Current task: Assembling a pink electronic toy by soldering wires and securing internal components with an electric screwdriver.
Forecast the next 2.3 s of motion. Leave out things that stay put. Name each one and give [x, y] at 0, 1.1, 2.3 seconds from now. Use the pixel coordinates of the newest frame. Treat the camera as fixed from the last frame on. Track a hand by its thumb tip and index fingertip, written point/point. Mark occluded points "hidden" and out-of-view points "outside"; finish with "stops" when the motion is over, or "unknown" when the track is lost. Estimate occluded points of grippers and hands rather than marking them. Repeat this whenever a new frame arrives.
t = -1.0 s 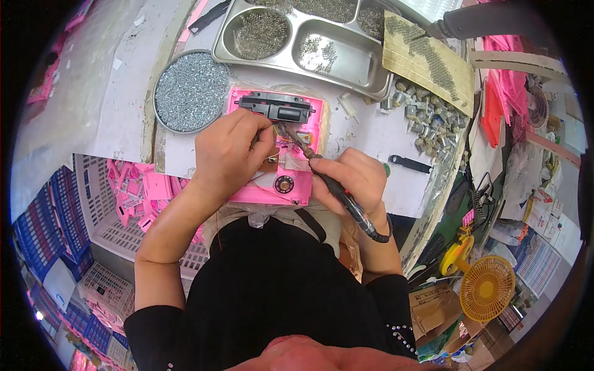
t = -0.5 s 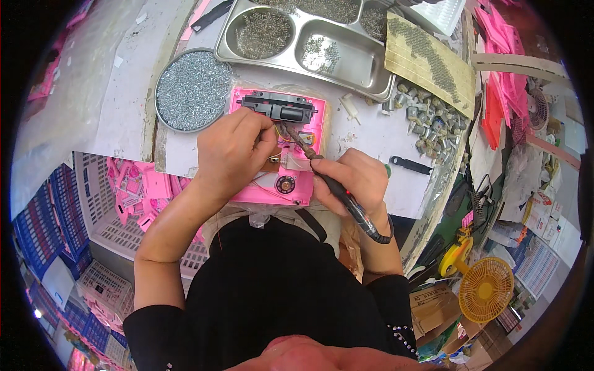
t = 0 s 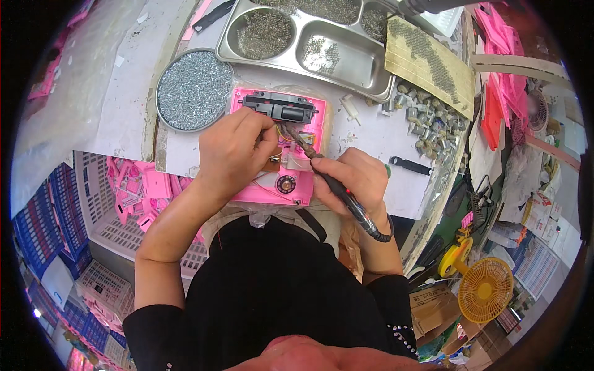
black-handled soldering iron: [332, 182] [336, 188] [376, 201]
left hand: [269, 128]/[267, 127] [267, 132]/[262, 126] [279, 165]/[292, 157]
right hand: [314, 173]/[318, 160] [324, 179]/[325, 168] [364, 189]/[375, 181]

